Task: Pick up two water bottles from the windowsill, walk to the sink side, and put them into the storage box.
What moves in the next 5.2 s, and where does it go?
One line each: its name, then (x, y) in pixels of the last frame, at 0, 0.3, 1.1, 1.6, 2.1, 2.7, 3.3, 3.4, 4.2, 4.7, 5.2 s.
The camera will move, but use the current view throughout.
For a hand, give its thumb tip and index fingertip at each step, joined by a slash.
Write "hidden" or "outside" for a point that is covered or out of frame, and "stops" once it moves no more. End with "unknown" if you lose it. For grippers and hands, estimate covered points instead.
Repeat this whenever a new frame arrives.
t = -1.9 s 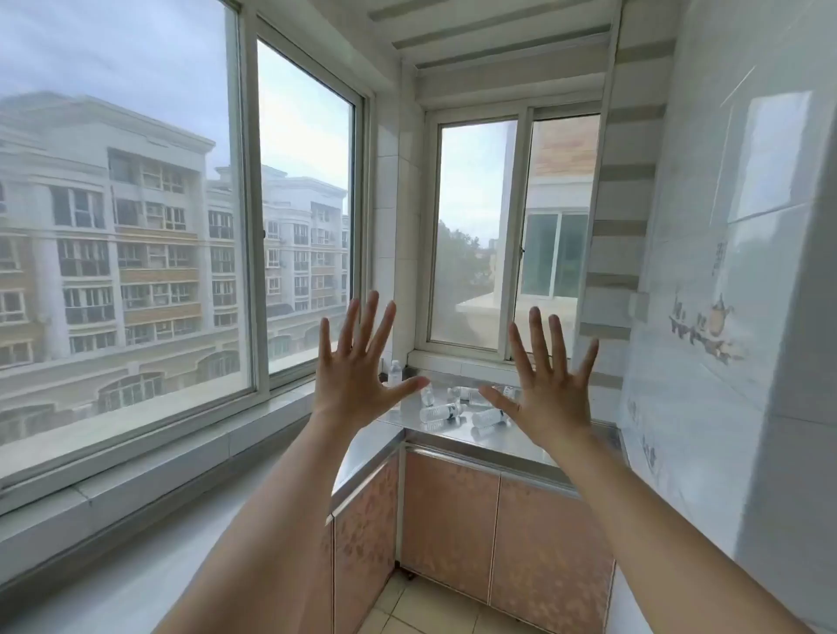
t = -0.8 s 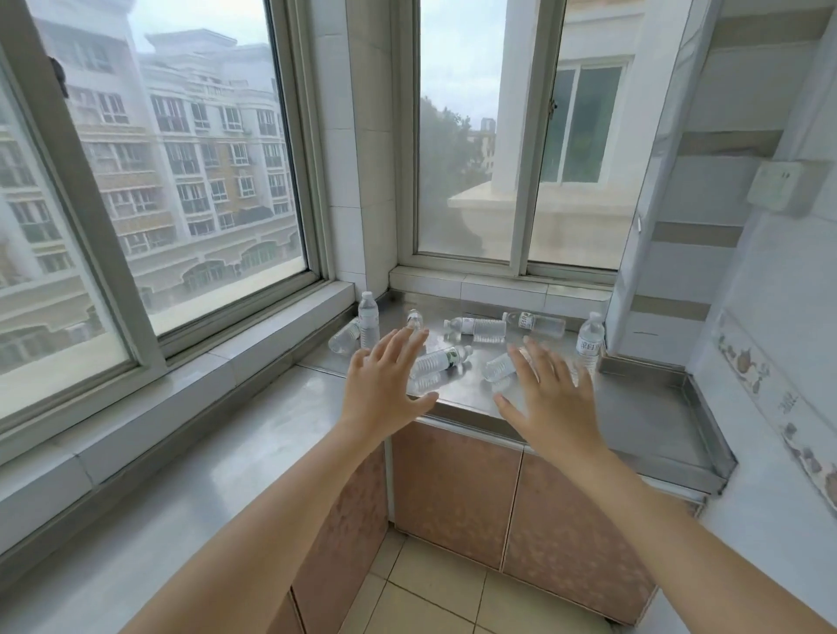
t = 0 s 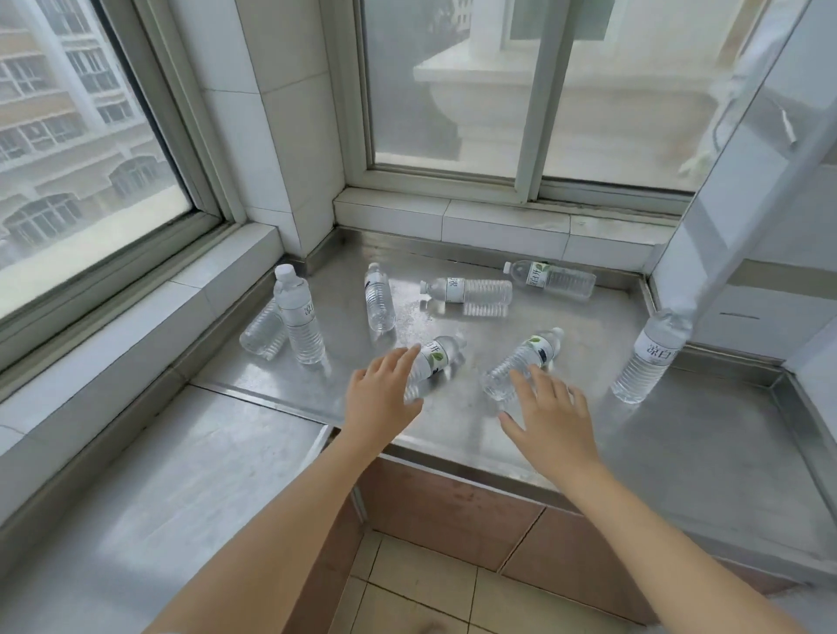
clear water bottle with white cap: (429, 362) (429, 362) (465, 346) (504, 311) (540, 298) (768, 475) hidden hidden hidden hidden hidden
clear water bottle with white cap: (521, 363) (521, 363) (542, 383) (570, 355) (646, 349) outside hidden hidden hidden hidden hidden
left hand: (422, 393)/(415, 341) (420, 378)/(417, 337) (473, 371)/(455, 339) (519, 331)/(496, 293) (556, 327)/(533, 262) (750, 538)/(797, 412) unknown
right hand: (503, 411)/(516, 371) (494, 383)/(509, 356) (526, 366)/(573, 362) (554, 350)/(598, 325) (617, 346)/(712, 317) (810, 599)/outside unknown

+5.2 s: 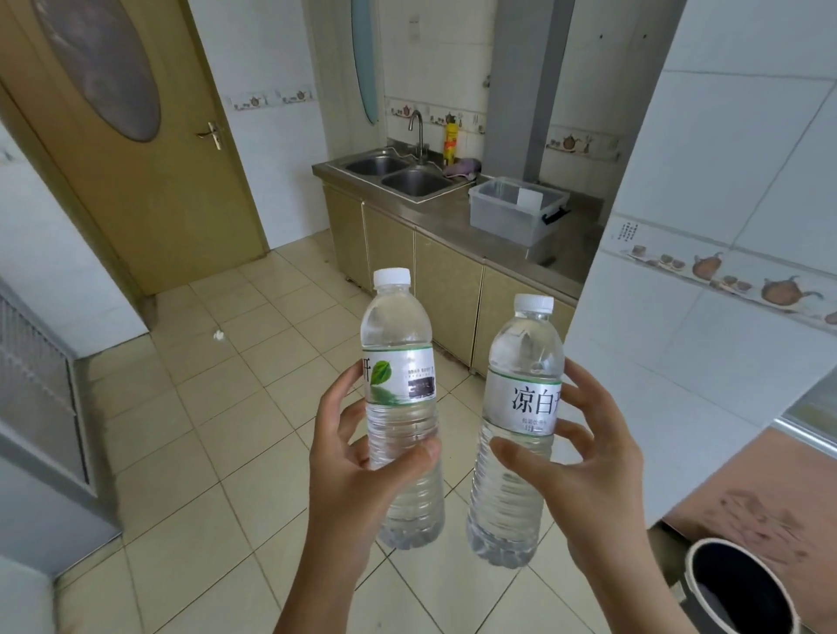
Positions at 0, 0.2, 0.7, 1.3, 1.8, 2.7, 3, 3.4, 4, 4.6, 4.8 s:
clear water bottle with white cap: (402, 408) (412, 300) (432, 178) (494, 146) (528, 142) (536, 174) (537, 178) (534, 163) (535, 155) hidden hidden
clear water bottle with white cap: (518, 431) (496, 333) (486, 220) (529, 175) (546, 163) (554, 188) (557, 192) (555, 194) (555, 194) hidden hidden
left hand: (436, 460)/(370, 368) (436, 347)/(390, 285) (445, 218)/(421, 183) (502, 177)/(485, 153) (533, 168)/(526, 154) (542, 201)/(535, 187) (543, 202)/(537, 191) (542, 184)/(534, 172) (557, 191)/(565, 189) (513, 248)/(540, 255) (498, 266)/(528, 282)
right hand: (495, 454)/(555, 364) (480, 353)/(527, 289) (473, 230)/(510, 192) (519, 183)/(545, 156) (536, 167)/(563, 149) (544, 191)/(565, 176) (547, 192)/(567, 184) (553, 184)/(569, 180) (554, 208)/(571, 199) (505, 265)/(525, 268) (482, 296)/(500, 304)

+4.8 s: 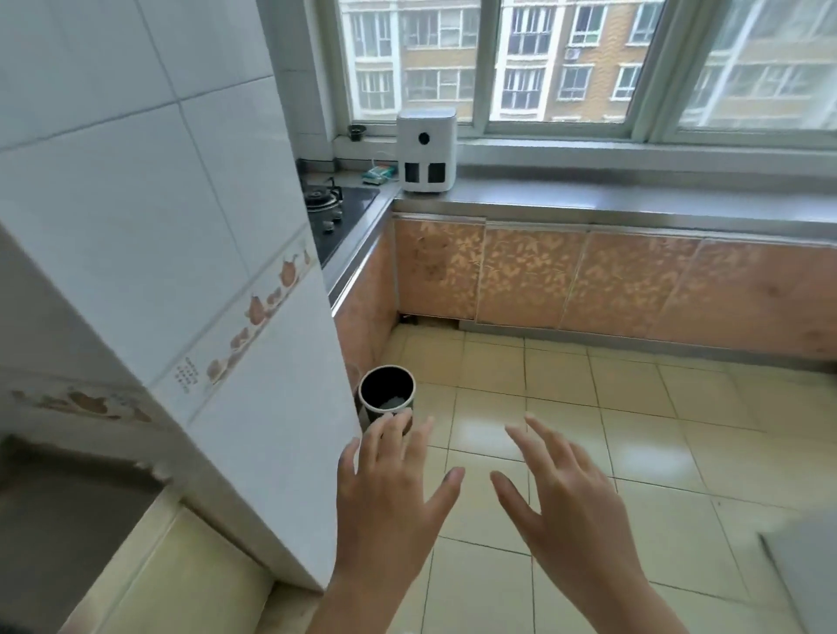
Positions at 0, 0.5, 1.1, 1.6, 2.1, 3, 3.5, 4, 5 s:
left hand: (456, 469)/(427, 439) (618, 337)/(599, 306) (711, 280)/(699, 263) (810, 228)/(791, 220) outside outside outside outside outside
right hand: (496, 493)/(513, 444) (641, 354)/(653, 349) (737, 277)/(748, 280) (833, 230)/outside outside outside outside outside outside

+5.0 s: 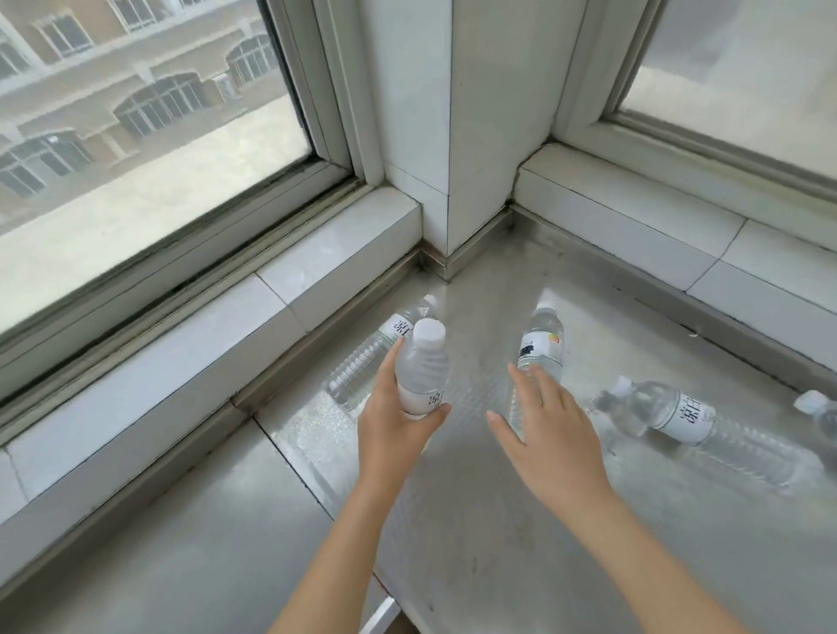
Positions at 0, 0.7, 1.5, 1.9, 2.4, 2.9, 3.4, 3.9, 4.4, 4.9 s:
clear water bottle with white cap: (421, 379) (445, 369) (602, 450) outside hidden hidden hidden hidden hidden hidden
clear water bottle with white cap: (538, 358) (538, 374) (737, 521) outside hidden hidden hidden hidden hidden hidden
left hand: (453, 410)/(402, 339) (475, 374)/(434, 326) (646, 493)/(616, 391) outside unknown
right hand: (492, 410)/(514, 364) (515, 388)/(550, 336) (680, 548)/(801, 477) unknown

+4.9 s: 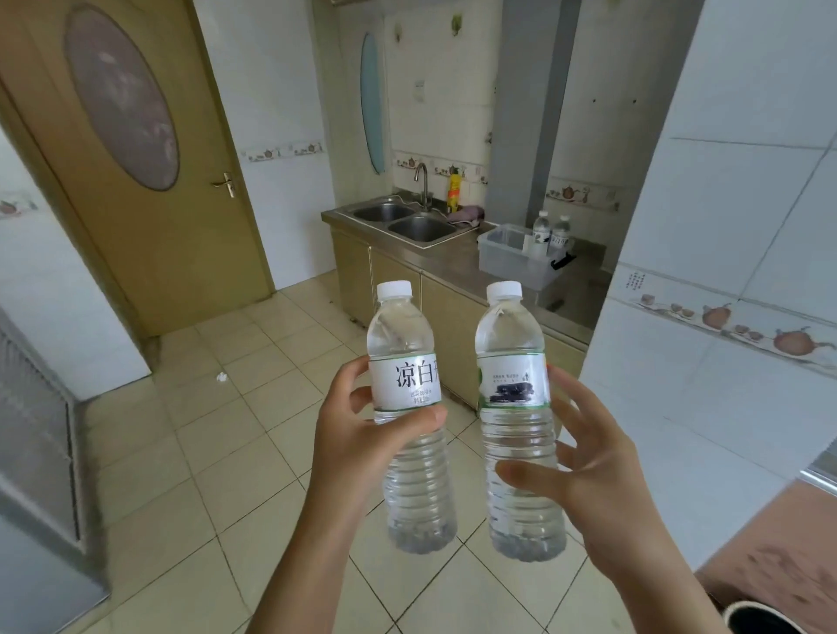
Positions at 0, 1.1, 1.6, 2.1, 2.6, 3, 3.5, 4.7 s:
clear water bottle with white cap: (409, 416) (461, 220) (476, 195) (522, 191) (538, 212) (535, 226) (532, 220) (511, 196)
clear water bottle with white cap: (518, 421) (494, 210) (499, 190) (537, 187) (552, 212) (549, 220) (545, 214) (521, 198)
left hand: (441, 419)/(391, 359) (474, 228)/(455, 212) (487, 206)/(479, 194) (530, 211)/(523, 193) (545, 234)/(535, 219) (540, 251)/(533, 233) (540, 236)/(536, 228) (525, 222)/(541, 218)
right hand: (494, 482)/(534, 370) (489, 246)/(504, 211) (493, 224)/(513, 196) (529, 215)/(553, 196) (539, 236)/(557, 225) (537, 244)/(555, 234) (539, 235)/(560, 230) (525, 227)/(550, 230)

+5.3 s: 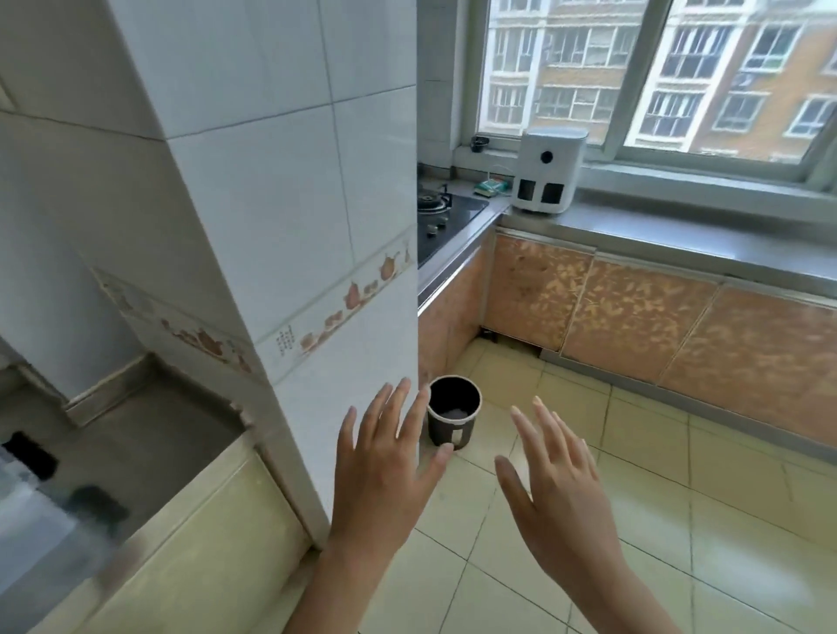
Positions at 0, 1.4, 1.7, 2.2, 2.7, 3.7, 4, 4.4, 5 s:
left hand: (448, 441)/(422, 392) outside outside outside outside outside outside outside outside
right hand: (499, 461)/(512, 410) outside outside outside outside outside outside outside outside

